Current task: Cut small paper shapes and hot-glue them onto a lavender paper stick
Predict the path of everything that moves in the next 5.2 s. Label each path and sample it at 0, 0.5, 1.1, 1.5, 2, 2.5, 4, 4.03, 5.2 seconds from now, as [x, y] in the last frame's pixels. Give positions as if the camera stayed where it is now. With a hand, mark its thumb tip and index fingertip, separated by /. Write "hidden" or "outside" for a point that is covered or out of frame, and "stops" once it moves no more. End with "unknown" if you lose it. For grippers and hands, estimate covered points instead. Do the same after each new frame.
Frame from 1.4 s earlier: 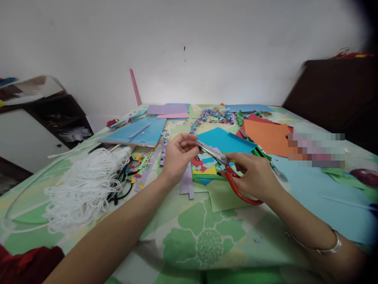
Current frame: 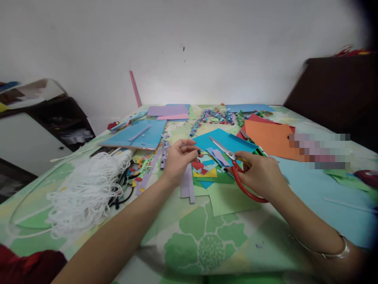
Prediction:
red-handled scissors: [236, 166] [247, 162] [250, 155] stops
small light-blue paper shape: [199, 151] [207, 158] [220, 166] [221, 168] [222, 169] [221, 168] [218, 164] [218, 164] [225, 162]
decorated lavender paper stick: [165, 152] [165, 152] [165, 152] [165, 152] [165, 152] [165, 152] [165, 152] [165, 152] [168, 144]
left hand: [201, 153]/[195, 144] [209, 155]/[200, 153] [219, 164]/[211, 161] [219, 165]/[212, 162] [220, 167]/[214, 163] [221, 167]/[213, 164] [217, 163]/[207, 164] [217, 163]/[208, 164] [169, 151]/[168, 149]
right hand: [232, 166]/[234, 159] [249, 163]/[249, 160] [223, 162]/[219, 171] [223, 165]/[222, 170] [224, 164]/[225, 172] [224, 164]/[225, 172] [223, 167]/[222, 166] [223, 167]/[222, 167] [226, 162]/[229, 165]

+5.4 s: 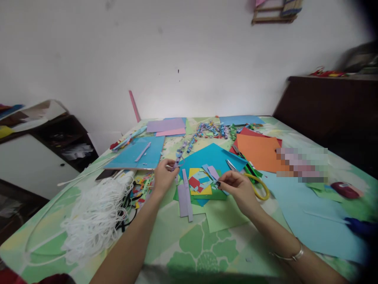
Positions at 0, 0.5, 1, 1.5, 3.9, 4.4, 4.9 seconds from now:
small light-blue paper shape: [217, 181] [215, 180] [211, 185] [210, 186] hidden hidden hidden
decorated lavender paper stick: [179, 156] [206, 176] [208, 176] [206, 174] [206, 190] [209, 192] [213, 192]
blue hot glue gun: [365, 232] [365, 232] [365, 232] [365, 232] hidden [291, 252] [260, 254]
left hand: [177, 169]/[176, 165] [212, 187]/[204, 178] [212, 189]/[205, 186] [210, 186]/[205, 185] [202, 203]/[198, 196] [207, 202]/[202, 197] [207, 206]/[205, 202]

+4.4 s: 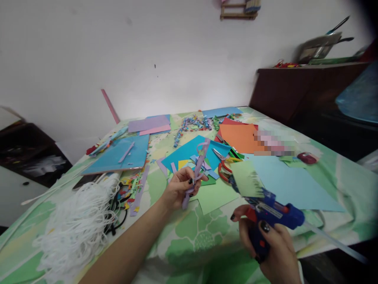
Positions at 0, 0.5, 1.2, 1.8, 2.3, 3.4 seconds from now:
blue hot glue gun: [272, 215] [247, 220] [243, 217] [242, 216] [243, 217] [246, 217]
right hand: [258, 218]/[240, 216] [236, 237]/[223, 236] [233, 232]/[221, 230] [232, 229]/[222, 230] [232, 229]/[223, 233] [235, 232]/[226, 232]

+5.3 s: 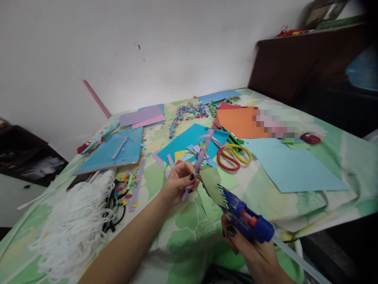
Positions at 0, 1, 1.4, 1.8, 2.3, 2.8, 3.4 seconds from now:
blue hot glue gun: [240, 213] hidden hidden [341, 170] stops
left hand: [197, 180]/[193, 177] [196, 174]/[194, 176] [199, 173]/[196, 175] [205, 175]/[202, 176] [207, 176]/[204, 177] stops

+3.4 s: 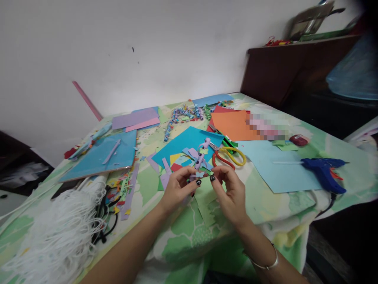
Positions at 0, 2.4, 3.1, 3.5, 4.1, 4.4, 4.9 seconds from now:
decorated lavender paper stick: [199, 164] [153, 159] stops
left hand: [203, 182]/[200, 178] [174, 163]/[177, 159] [192, 168]/[195, 165] [202, 167]/[200, 167] [182, 167]/[187, 168] [147, 178]/[148, 180] [194, 167]/[193, 162]
right hand: [213, 178]/[212, 174] [233, 198]/[231, 202] [213, 156]/[211, 155] [218, 156]/[215, 157] [209, 155]/[206, 158] [207, 160]/[200, 157] [200, 163]/[192, 165]

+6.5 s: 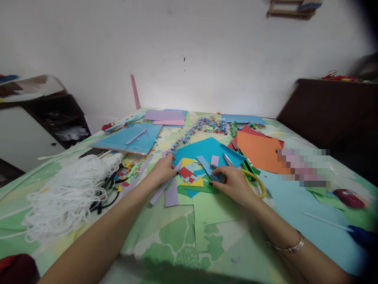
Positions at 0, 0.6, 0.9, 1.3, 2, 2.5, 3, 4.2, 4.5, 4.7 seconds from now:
small red paper piece: [186, 173] [187, 172] [187, 167] [185, 156] [210, 166] [209, 168] [209, 168] [210, 169] stops
blue paper strip: [207, 167] [207, 166] [207, 168] [206, 165] [203, 159] stops
left hand: [175, 172]/[176, 160] [184, 173]/[181, 172] [181, 163]/[182, 163] [181, 154]/[182, 150] [207, 177]/[209, 176] [209, 179]/[207, 176] [208, 178]/[204, 176] [211, 178]/[204, 171] [210, 179]/[204, 174] [211, 181]/[204, 175]
right hand: [213, 182]/[213, 176] [214, 183]/[212, 177] [215, 179]/[212, 176] [216, 177]/[211, 173] [216, 177]/[213, 174] [214, 179]/[216, 175] [213, 179]/[217, 178] [212, 179]/[219, 181] [212, 180]/[220, 180] [211, 180]/[220, 174]

